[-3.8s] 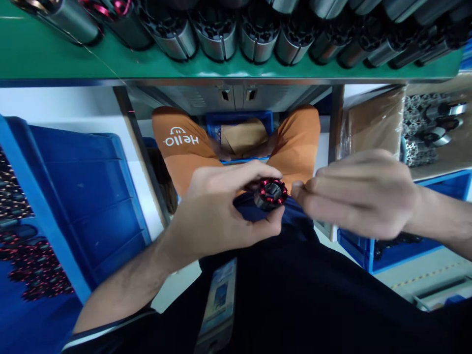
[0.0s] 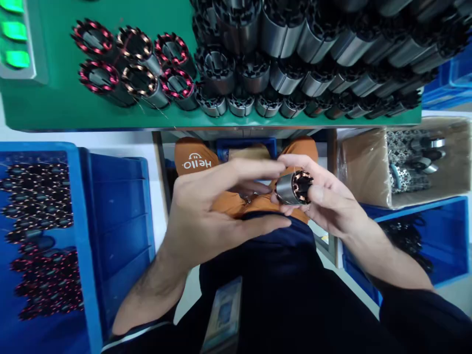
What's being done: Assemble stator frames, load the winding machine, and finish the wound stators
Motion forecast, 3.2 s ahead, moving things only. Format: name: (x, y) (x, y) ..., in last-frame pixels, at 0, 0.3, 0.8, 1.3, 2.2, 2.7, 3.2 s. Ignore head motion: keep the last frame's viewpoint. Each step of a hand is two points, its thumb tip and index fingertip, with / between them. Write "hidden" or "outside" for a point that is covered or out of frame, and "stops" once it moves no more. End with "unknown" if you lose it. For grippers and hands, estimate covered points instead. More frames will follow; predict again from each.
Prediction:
stator with copper windings: (294, 188) (296, 184) (283, 184) (279, 202) (268, 213) (259, 193) (264, 202)
left hand: (290, 209)/(292, 171) (266, 196)/(278, 197) (266, 190)/(259, 186) (268, 200)/(267, 199) (279, 220)/(278, 193) (277, 203)/(257, 172) (275, 194)/(262, 182)
right hand: (298, 195)/(275, 162) (305, 185)/(291, 163) (269, 216)/(290, 169) (266, 235)/(273, 186) (278, 195)/(283, 191) (267, 202)/(272, 192) (259, 198)/(262, 184)

